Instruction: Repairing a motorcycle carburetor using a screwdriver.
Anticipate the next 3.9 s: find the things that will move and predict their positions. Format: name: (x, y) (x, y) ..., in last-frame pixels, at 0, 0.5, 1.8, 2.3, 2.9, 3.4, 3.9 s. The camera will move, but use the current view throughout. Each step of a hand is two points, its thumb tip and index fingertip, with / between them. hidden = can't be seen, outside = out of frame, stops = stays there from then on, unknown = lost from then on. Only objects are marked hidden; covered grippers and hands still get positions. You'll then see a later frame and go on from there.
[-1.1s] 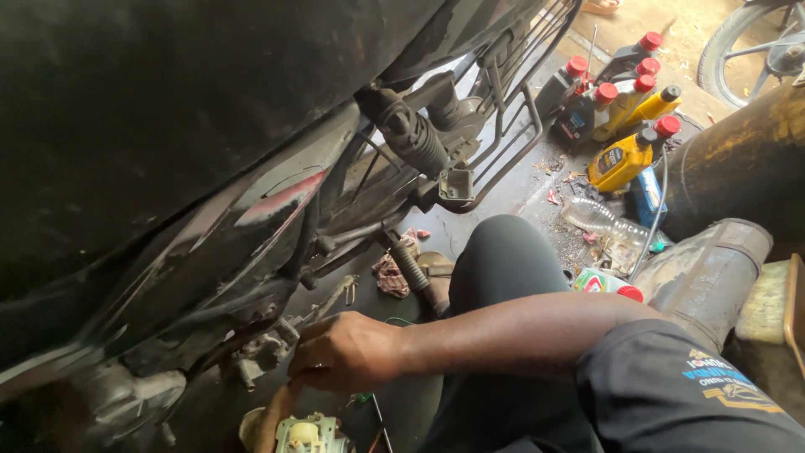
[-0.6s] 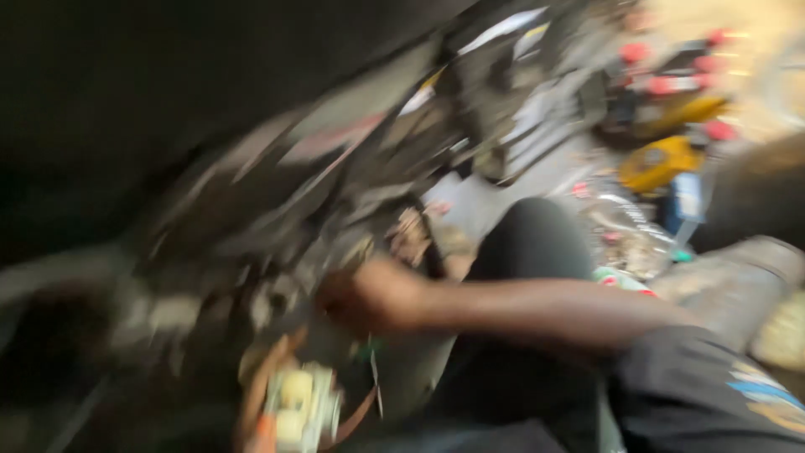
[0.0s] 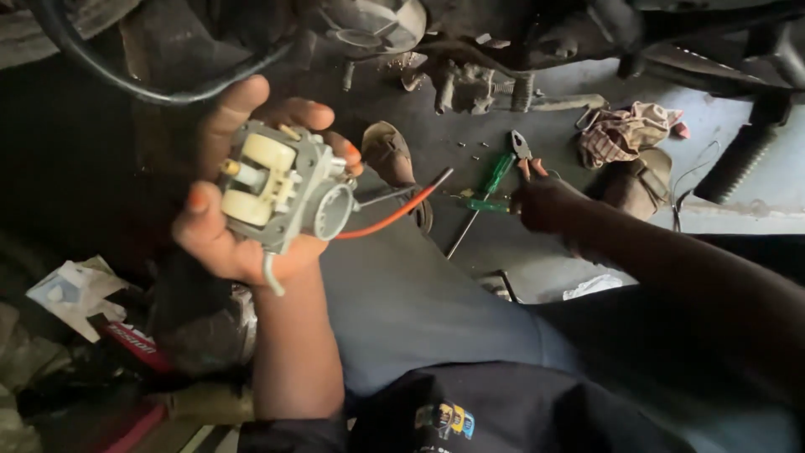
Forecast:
grey carburetor with cream floats and orange hose: (279, 186) (241, 211) (300, 218) (309, 224) (342, 249) (383, 252) (449, 222)
long green-handled screwdriver: (479, 206) (479, 206) (466, 177) (453, 152) (453, 152) (453, 152) hidden
left hand: (189, 198)/(258, 94) (165, 216)/(230, 134) (232, 225)/(308, 137) (240, 230)/(320, 150) (277, 255)/(364, 178) (303, 260)/(397, 190) (412, 198)/(479, 137)
right hand: (526, 214)/(515, 212) (495, 132)/(508, 145) (497, 169)/(506, 167) (464, 137)/(459, 136) (431, 127)/(438, 134) (415, 145)/(423, 145) (410, 163)/(417, 164)

